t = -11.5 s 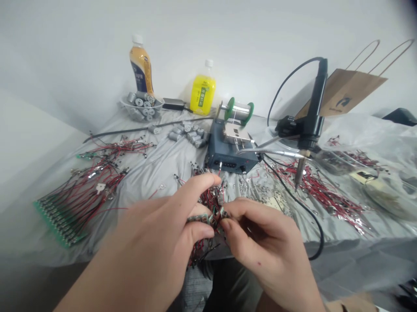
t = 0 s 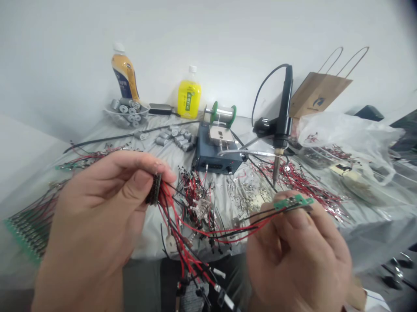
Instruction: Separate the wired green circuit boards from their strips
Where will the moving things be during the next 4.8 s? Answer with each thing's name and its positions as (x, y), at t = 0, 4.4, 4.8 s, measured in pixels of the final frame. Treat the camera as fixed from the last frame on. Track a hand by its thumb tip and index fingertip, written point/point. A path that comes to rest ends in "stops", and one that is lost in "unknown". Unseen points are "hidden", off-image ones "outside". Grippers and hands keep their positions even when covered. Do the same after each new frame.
left hand: (156, 169)/(158, 171) (154, 177)/(159, 168) (163, 164)/(169, 169)
right hand: (273, 200)/(277, 215) (244, 197)/(243, 196) (222, 195)/(221, 174)

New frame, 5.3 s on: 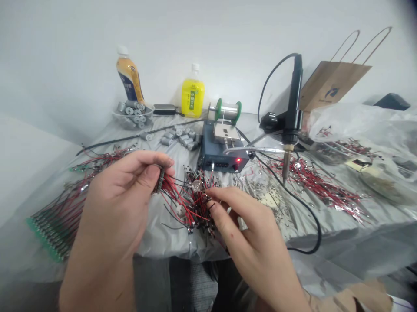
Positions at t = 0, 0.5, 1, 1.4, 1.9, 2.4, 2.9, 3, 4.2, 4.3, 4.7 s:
strip of wired green circuit boards: (160, 179) (195, 205) (196, 205) (193, 206) (192, 208) (194, 200) (193, 201) (193, 202) (186, 201) (183, 198) (168, 195)
small green circuit board with wires: hidden hidden hidden hidden hidden hidden hidden hidden (206, 195) (208, 190) (211, 184)
left hand: (162, 165)/(170, 166) (205, 195)/(208, 166) (208, 210)/(207, 165) (196, 201)/(207, 169) (196, 206)/(201, 181) (202, 201)/(199, 173) (201, 199)/(202, 175) (201, 200)/(203, 177) (199, 195)/(181, 170) (198, 190)/(180, 164) (181, 188)/(179, 161)
right hand: (214, 202)/(203, 200) (210, 205)/(200, 192) (219, 206)/(208, 201) (216, 209)/(203, 224) (219, 206)/(206, 230) (217, 205)/(206, 194) (217, 205)/(207, 204) (216, 205)/(207, 210) (211, 202)/(201, 204) (215, 199)/(204, 203) (213, 189)/(208, 192)

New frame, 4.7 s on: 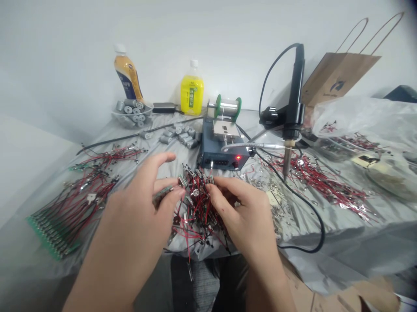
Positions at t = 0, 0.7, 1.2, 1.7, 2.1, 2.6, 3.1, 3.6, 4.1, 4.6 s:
strip of wired green circuit boards: (166, 193) (175, 198) (183, 194) (184, 186) (182, 186) (174, 186) (170, 192) (167, 198) (169, 201) (171, 200)
small green circuit board with wires: hidden hidden hidden hidden (202, 184) (219, 174) hidden hidden hidden hidden
left hand: (179, 186)/(177, 159) (189, 191)/(191, 164) (196, 183)/(190, 156) (189, 186)/(186, 167) (186, 187)/(184, 170) (179, 185)/(176, 171) unknown
right hand: (211, 186)/(207, 189) (201, 200)/(190, 190) (201, 202)/(196, 181) (211, 193)/(209, 176) (212, 192)/(202, 184) (223, 182)/(216, 179) (221, 185)/(215, 177) (211, 241)/(201, 215) (216, 232)/(202, 229) (220, 232)/(210, 233)

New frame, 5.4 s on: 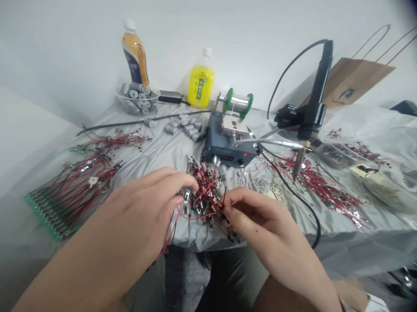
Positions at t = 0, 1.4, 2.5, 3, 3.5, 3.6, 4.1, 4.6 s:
left hand: (175, 192)/(195, 194) (201, 205)/(208, 219) (200, 208)/(205, 223) unknown
right hand: (224, 205)/(223, 217) (225, 232)/(220, 210) (228, 219)/(221, 216) (220, 222)/(218, 218) (223, 220)/(216, 217) (224, 220)/(214, 216) (222, 212)/(214, 213) (224, 207)/(221, 208)

